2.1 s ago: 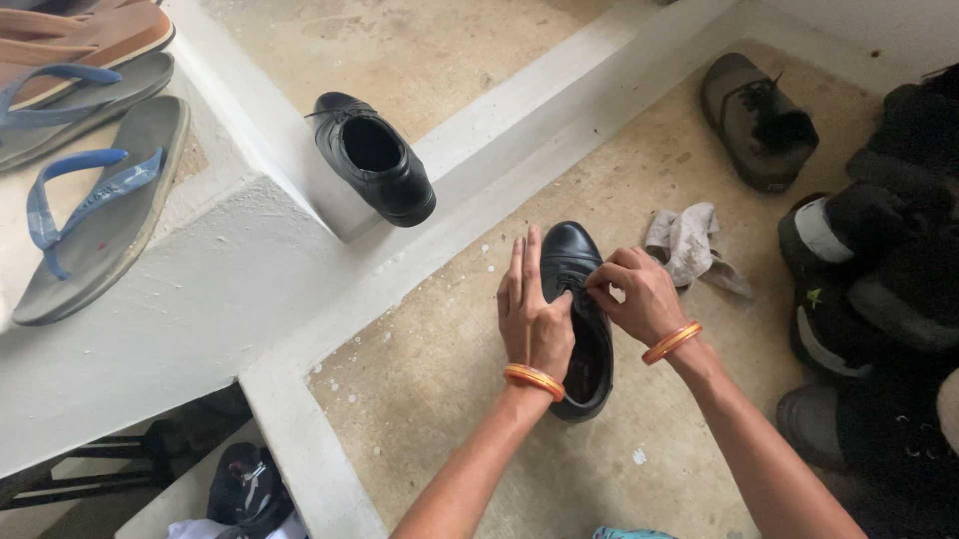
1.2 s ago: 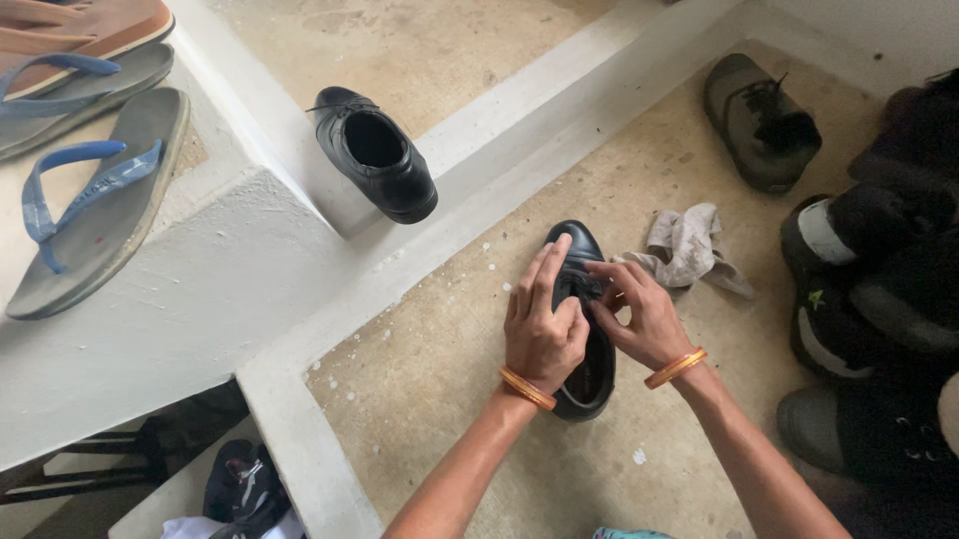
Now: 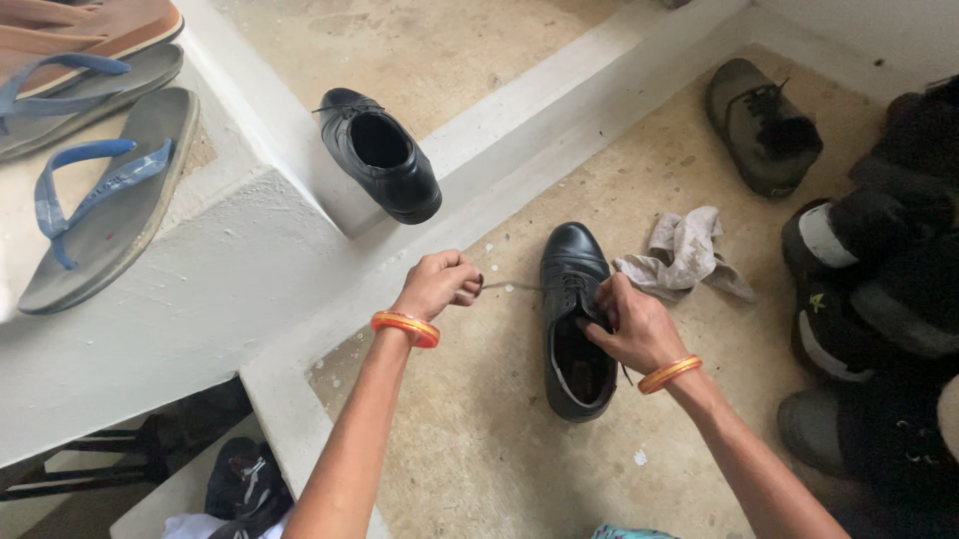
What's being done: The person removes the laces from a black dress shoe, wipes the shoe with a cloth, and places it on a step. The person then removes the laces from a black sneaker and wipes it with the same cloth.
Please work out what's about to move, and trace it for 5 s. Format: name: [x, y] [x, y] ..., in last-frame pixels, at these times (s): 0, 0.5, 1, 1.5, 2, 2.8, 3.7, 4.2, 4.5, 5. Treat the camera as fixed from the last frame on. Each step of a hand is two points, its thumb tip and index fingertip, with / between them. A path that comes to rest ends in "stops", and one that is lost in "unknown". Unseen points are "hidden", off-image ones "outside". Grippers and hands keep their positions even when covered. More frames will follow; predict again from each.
black shoelace: [521, 286] [576, 291] [618, 313] [591, 300] [585, 267] [569, 292] [564, 292] [564, 276] [600, 267] [638, 271]
left hand: [475, 267]/[475, 278] [559, 251]/[553, 254] [570, 313]/[539, 273] [562, 269]/[568, 247] [574, 253]/[579, 235] [561, 301]/[557, 290] [557, 298]/[552, 288] [533, 236]/[529, 243] [600, 228]/[590, 217] [557, 318]/[560, 277]
right hand: [586, 327]/[603, 295] [604, 297]/[598, 285] [634, 322]/[631, 320] [632, 282]/[628, 236] [590, 279]/[585, 238] [586, 294]/[585, 281] [568, 298]/[574, 289] [580, 280]/[583, 266] [610, 230]/[597, 228] [695, 224]/[679, 223]

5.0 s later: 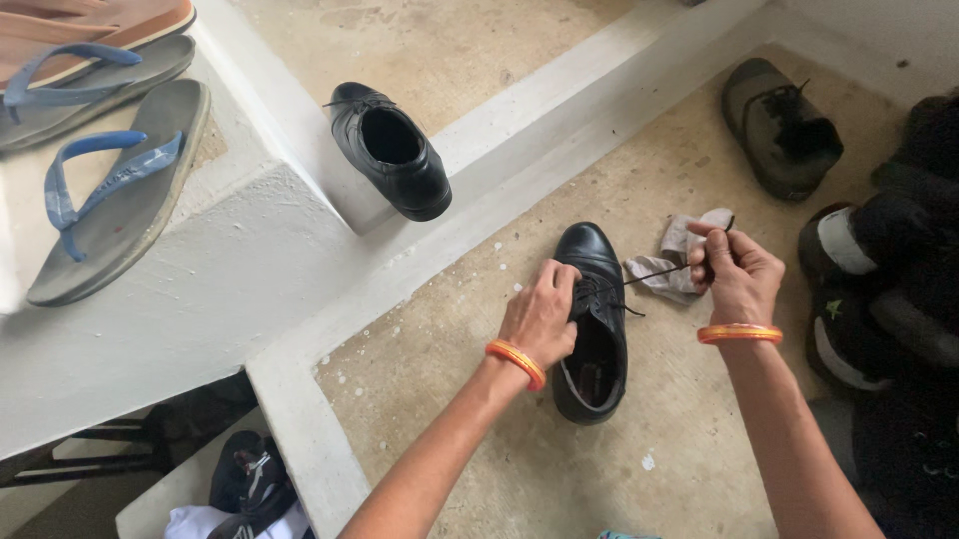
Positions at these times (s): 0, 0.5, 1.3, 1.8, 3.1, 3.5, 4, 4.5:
black leather dress shoe: [589, 322] [573, 298] [573, 300] [574, 298] [576, 299] [572, 301] stops
black shoelace: [652, 275] [618, 292] [615, 291] [589, 288] [578, 282] [530, 272] [507, 293] [555, 276]
left hand: [568, 321]/[572, 280] [553, 298]/[551, 292] [579, 289]/[574, 298] [578, 295]/[570, 294] [557, 287]/[549, 291] [470, 250]/[482, 256] [437, 269]/[446, 281] [543, 262]/[540, 260]
right hand: [712, 229]/[695, 228] [662, 256]/[663, 254] [685, 246]/[679, 242] [595, 294]/[600, 286] [597, 293]/[599, 267] [577, 298]/[603, 267] [570, 307]/[602, 278] [563, 290]/[576, 256]

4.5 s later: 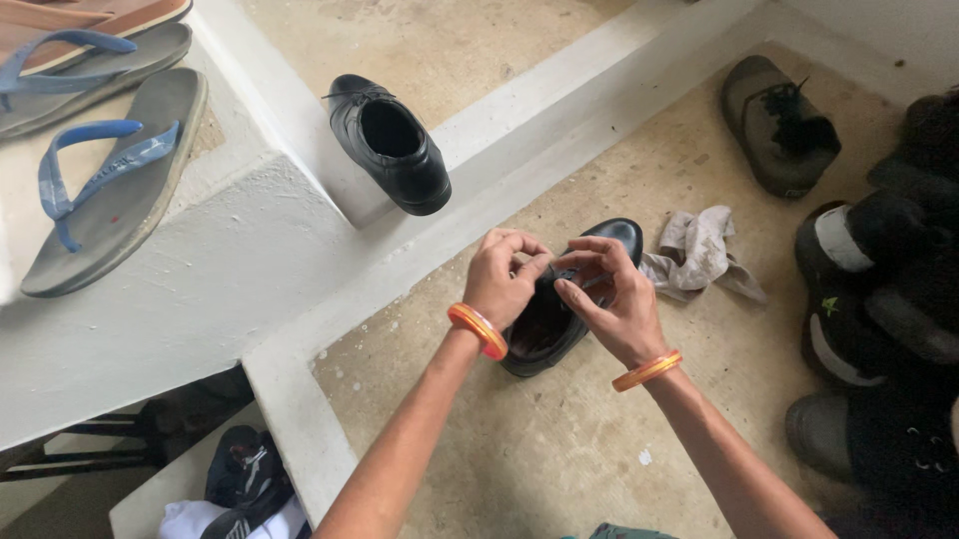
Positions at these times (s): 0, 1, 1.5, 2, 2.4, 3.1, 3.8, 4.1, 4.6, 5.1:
black leather dress shoe: [566, 298] [567, 298] [568, 299] [565, 298] [564, 298] [562, 298] [581, 325] [576, 323] [565, 319] [568, 321]
black shoelace: [554, 271] [564, 273] [569, 269] [567, 272] [560, 270] [553, 268] [566, 292] [569, 302] [558, 285] [565, 290]
left hand: [543, 257]/[540, 255] [554, 274]/[556, 262] [558, 263]/[548, 267] [506, 204]/[504, 204] [536, 246]/[536, 245] [539, 252]/[532, 253] [491, 256]/[503, 266] [496, 253]/[499, 264] [471, 251]/[452, 241] [555, 285]/[536, 308]
right hand: [563, 285]/[576, 250] [570, 276]/[574, 272] [574, 276]/[589, 255] [576, 297]/[587, 285] [557, 310]/[583, 284] [549, 285]/[571, 283] [611, 319]/[625, 315] [647, 318]/[659, 314] [665, 256]/[670, 233] [575, 289]/[594, 294]

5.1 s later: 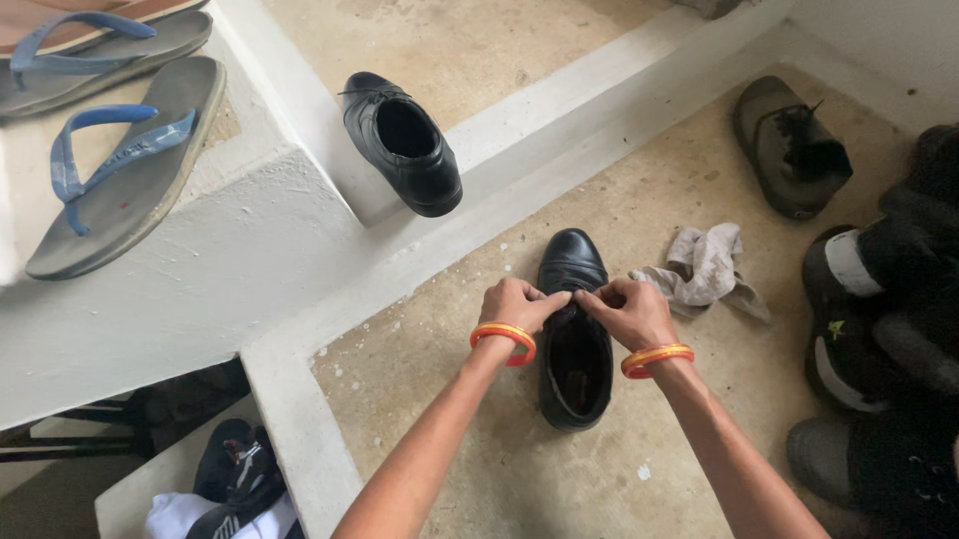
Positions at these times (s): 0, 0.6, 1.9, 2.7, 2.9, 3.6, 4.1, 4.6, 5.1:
black shoelace: [574, 298] [573, 302] [586, 284] [576, 303] [575, 301] [569, 306] [579, 321] [566, 318] [570, 321]
left hand: [564, 293]/[543, 314] [530, 289]/[533, 296] [583, 288]/[574, 283] [579, 302]/[561, 303] [574, 295]/[563, 303] [555, 296]/[545, 302] [542, 312]/[534, 312] [545, 320]/[548, 309] [524, 316]/[529, 305]
right hand: [583, 298]/[601, 303] [613, 304]/[619, 300] [587, 291]/[581, 295] [580, 317]/[581, 306] [580, 302]/[580, 299] [573, 326]/[593, 318] [638, 329]/[643, 325] [587, 330]/[588, 320] [597, 332]/[603, 322]

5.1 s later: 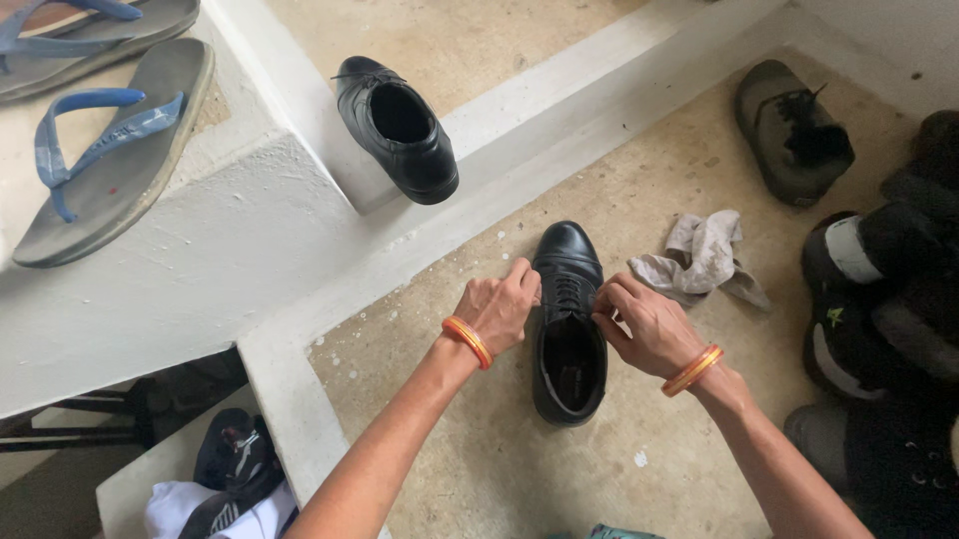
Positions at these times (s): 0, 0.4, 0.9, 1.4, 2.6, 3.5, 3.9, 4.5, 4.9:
black shoelace: [569, 307] [570, 310] [576, 297] [570, 292] [576, 290] [578, 291] [571, 287] [576, 292] [574, 297]
left hand: [523, 302]/[527, 291] [534, 320]/[533, 312] [562, 288]/[562, 284] [563, 298]/[562, 289] [568, 295]/[571, 286] [574, 294]/[566, 292] [569, 286]/[563, 288] [574, 289]/[563, 288] [565, 291]/[560, 283]
right hand: [597, 319]/[603, 308] [604, 324]/[601, 312] [595, 292]/[586, 296] [577, 290]/[579, 298] [583, 296]/[586, 290] [584, 297]/[584, 289] [576, 303]/[581, 286] [580, 302]/[584, 295] [584, 302]/[590, 294]

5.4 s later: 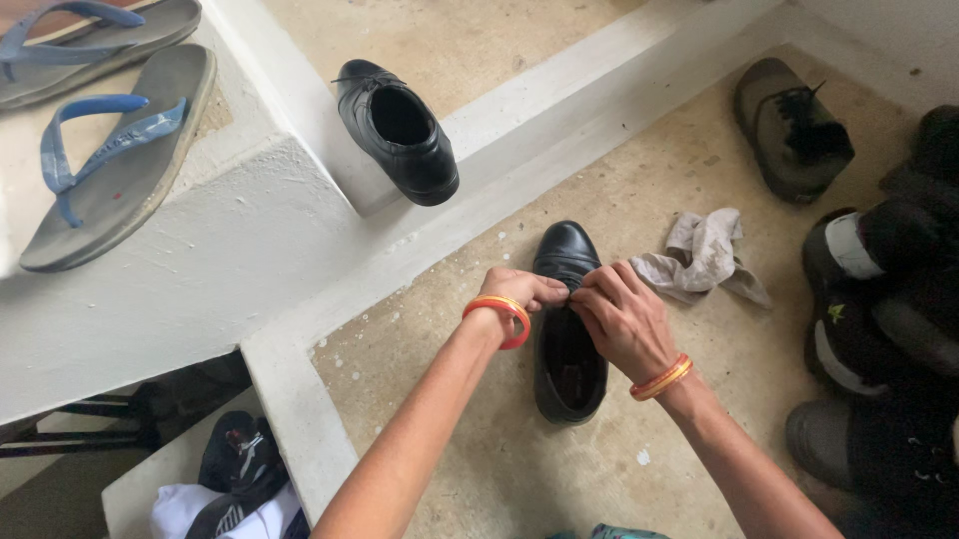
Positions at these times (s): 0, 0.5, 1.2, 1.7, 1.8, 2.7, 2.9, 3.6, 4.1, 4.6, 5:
black leather dress shoe: [569, 322] [565, 322] [568, 323] [569, 321] [568, 321] [571, 317] [568, 316] [562, 321] [559, 318] [555, 318] [542, 273]
black shoelace: [572, 293] [570, 292] [573, 299] [576, 299] [575, 299] [575, 293] [573, 294] [561, 298] [563, 295] [554, 295] [545, 245]
left hand: [559, 291]/[560, 286] [560, 293]/[559, 281] [567, 295]/[556, 291] [568, 281]/[554, 285] [565, 280]/[553, 283] [558, 267]/[560, 277] [558, 267]/[560, 277] [532, 262]/[533, 273] [561, 311]/[543, 299] [544, 313]/[530, 292] [526, 264]/[513, 254]
right hand: [574, 306]/[577, 298] [576, 306]/[583, 300] [566, 315]/[587, 309] [580, 323]/[593, 322] [581, 324]/[594, 321] [598, 295]/[590, 304] [600, 297]/[592, 305] [587, 311]/[585, 308] [581, 307]/[585, 302] [580, 319]/[580, 290] [623, 271]/[641, 242]

